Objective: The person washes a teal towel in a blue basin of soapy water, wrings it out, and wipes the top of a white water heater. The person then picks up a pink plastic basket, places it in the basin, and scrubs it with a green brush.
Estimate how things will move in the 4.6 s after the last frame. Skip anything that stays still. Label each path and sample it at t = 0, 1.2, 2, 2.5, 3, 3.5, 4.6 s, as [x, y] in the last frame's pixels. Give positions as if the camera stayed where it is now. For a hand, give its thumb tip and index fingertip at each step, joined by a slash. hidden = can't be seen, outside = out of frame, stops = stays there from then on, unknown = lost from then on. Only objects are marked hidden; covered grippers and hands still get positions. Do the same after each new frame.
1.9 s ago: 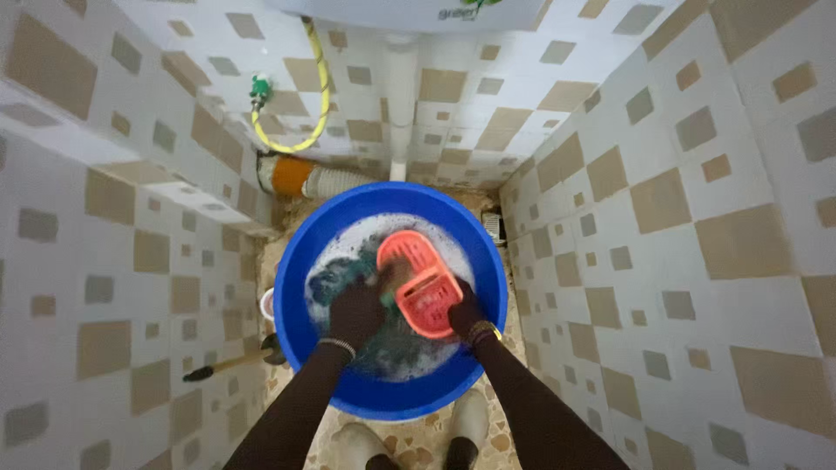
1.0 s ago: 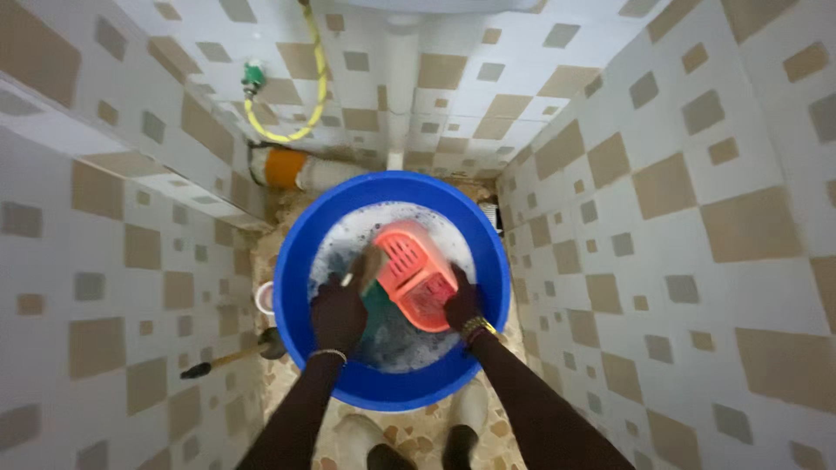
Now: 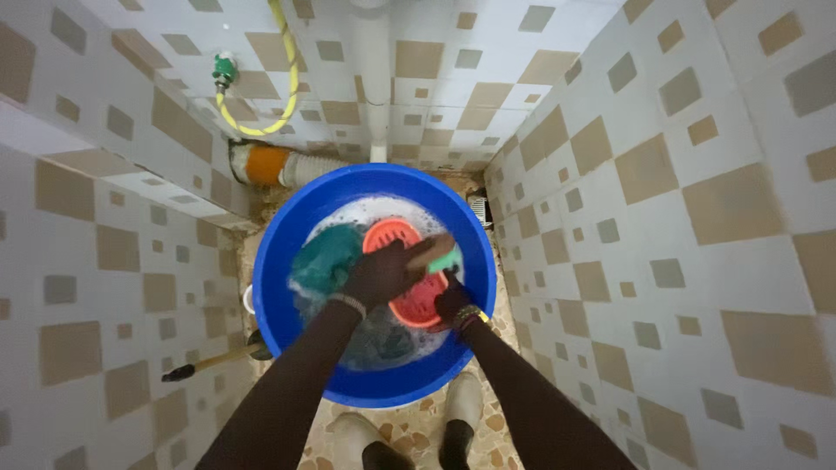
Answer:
pink plastic basket: [406, 273] [397, 251] [413, 252] [420, 252] [404, 271] [401, 283] [389, 288]
green-bristled scrub brush: [426, 257] [374, 295] [399, 274] [412, 267] [399, 283] [406, 274] [365, 276]
left hand: [418, 266]/[420, 240] [379, 295]/[380, 295] [399, 302]/[393, 258] [408, 285]/[401, 257] [411, 290]/[399, 288] [410, 279]/[404, 276] [384, 276]/[373, 270]
right hand: [436, 292]/[439, 261] [419, 289]/[432, 274] [437, 277]/[418, 270] [447, 287]/[448, 269] [430, 292]/[442, 255] [423, 293]/[432, 263] [413, 292]/[427, 267]

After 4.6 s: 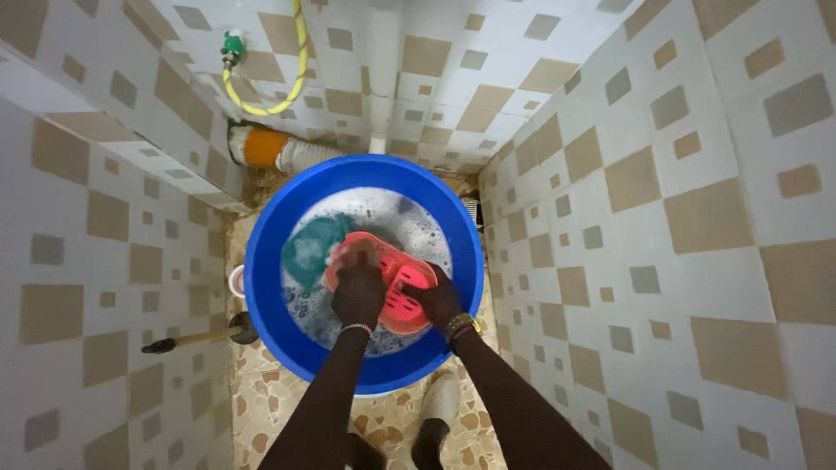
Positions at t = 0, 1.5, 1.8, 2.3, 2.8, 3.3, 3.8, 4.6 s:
pink plastic basket: [384, 281] [382, 287] [387, 282] [394, 278] [414, 279] [427, 262] [412, 242] [417, 244]
green-bristled scrub brush: [362, 268] [376, 289] [381, 277] [365, 270] [393, 292] [369, 288] [382, 237] [409, 261]
left hand: [380, 268]/[369, 262] [386, 297]/[388, 274] [388, 273]/[380, 276] [373, 277]/[372, 274] [389, 306]/[389, 295] [371, 299]/[366, 298] [395, 263]/[384, 222] [420, 274]/[405, 251]
right hand: [407, 286]/[423, 263] [406, 285]/[423, 262] [403, 284]/[418, 264] [408, 271]/[427, 243] [427, 281]/[447, 250] [451, 276]/[473, 263] [413, 251]/[430, 226] [439, 248]/[452, 235]

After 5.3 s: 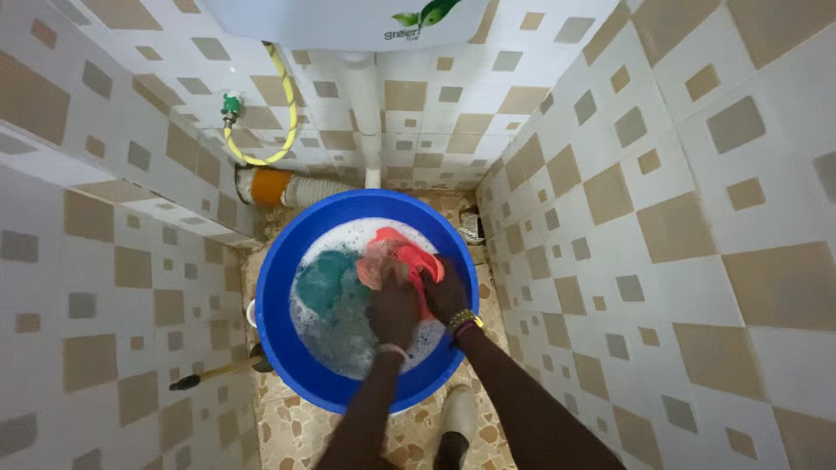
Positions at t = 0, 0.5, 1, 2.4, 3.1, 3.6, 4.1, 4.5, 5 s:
pink plastic basket: [401, 269] [403, 264] [406, 275] [384, 256] [390, 265] [392, 275] [386, 273] [387, 278] [380, 269]
green-bristled scrub brush: [393, 279] [404, 274] [373, 263] [405, 265] [389, 260] [373, 273] [352, 269] [332, 315] [412, 276]
left hand: [409, 283]/[392, 268] [420, 277]/[404, 275] [381, 271]/[366, 260] [411, 287]/[394, 257] [403, 267]/[389, 247] [390, 283]/[378, 274] [360, 286]/[345, 256] [346, 324]/[318, 323] [412, 308]/[393, 271]
right hand: [420, 272]/[433, 258] [423, 264]/[435, 253] [424, 266]/[429, 260] [404, 268]/[408, 235] [430, 246]/[429, 252] [426, 260]/[428, 266] [408, 267]/[422, 257] [406, 272]/[432, 270] [401, 299]/[419, 264]

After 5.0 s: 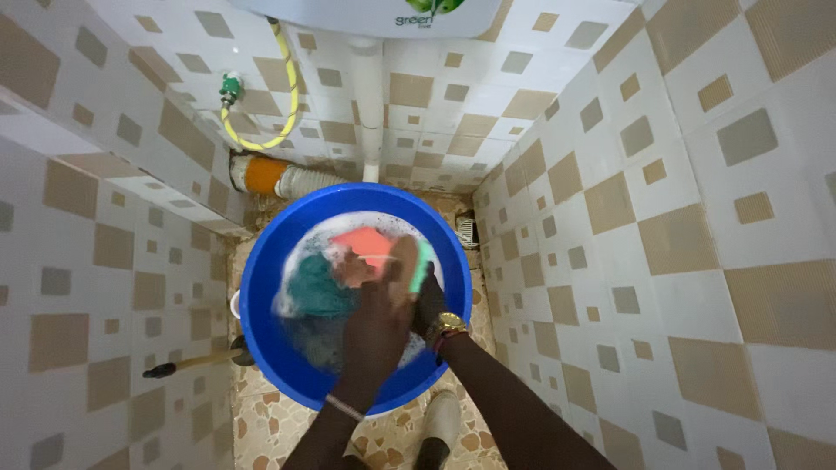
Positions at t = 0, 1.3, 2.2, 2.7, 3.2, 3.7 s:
pink plastic basket: [372, 265] [391, 289] [402, 263] [400, 273] [398, 269] [400, 278]
green-bristled scrub brush: [406, 273] [315, 292] [364, 260] [376, 265] [371, 252] [350, 248]
left hand: [403, 307]/[387, 267] [338, 322]/[326, 321] [369, 283]/[358, 274] [381, 281]/[355, 262] [368, 264]/[343, 237] [345, 269]/[325, 238]
right hand: [392, 297]/[413, 263] [400, 313]/[423, 293] [440, 254]/[419, 255] [437, 256]/[427, 259] [446, 253]/[429, 264] [446, 271]/[433, 280]

